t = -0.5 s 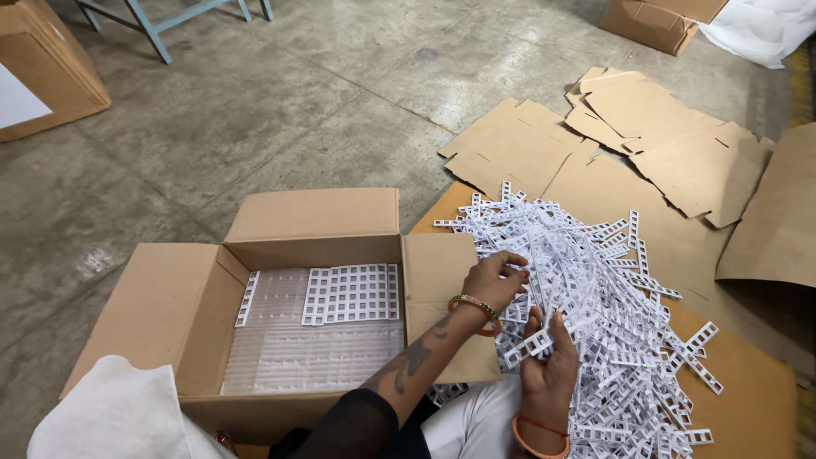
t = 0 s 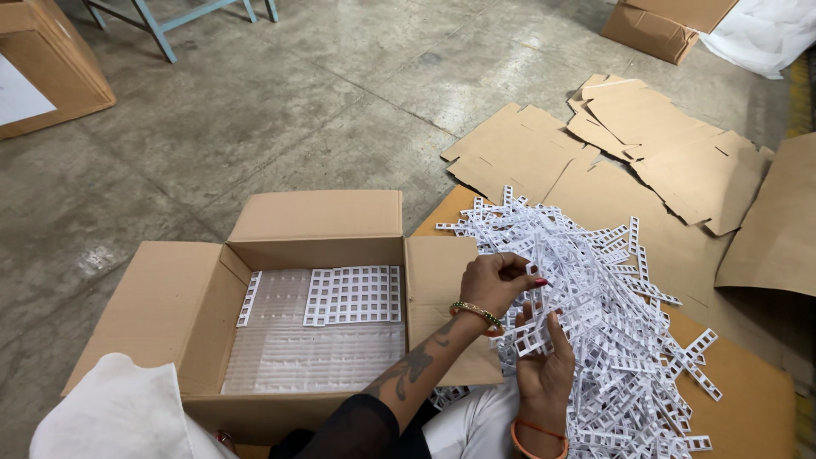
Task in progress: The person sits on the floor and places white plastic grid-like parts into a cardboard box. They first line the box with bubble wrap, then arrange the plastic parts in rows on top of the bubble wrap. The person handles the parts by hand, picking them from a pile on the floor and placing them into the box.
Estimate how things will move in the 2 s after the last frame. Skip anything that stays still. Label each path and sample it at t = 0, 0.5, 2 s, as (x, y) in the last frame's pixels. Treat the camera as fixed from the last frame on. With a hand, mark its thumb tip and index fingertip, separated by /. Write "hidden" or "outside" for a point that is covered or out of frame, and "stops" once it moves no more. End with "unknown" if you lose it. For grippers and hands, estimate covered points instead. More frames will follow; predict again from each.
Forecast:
white plastic grid strip: (537, 291) (557, 292) (268, 297)
small bunch of white plastic grid strips: (533, 338) (536, 339) (590, 339)
left hand: (542, 282)/(529, 271) (568, 275)/(563, 264) (270, 281)/(267, 277)
right hand: (555, 318)/(550, 311) (557, 323)/(550, 316) (585, 302)/(584, 303)

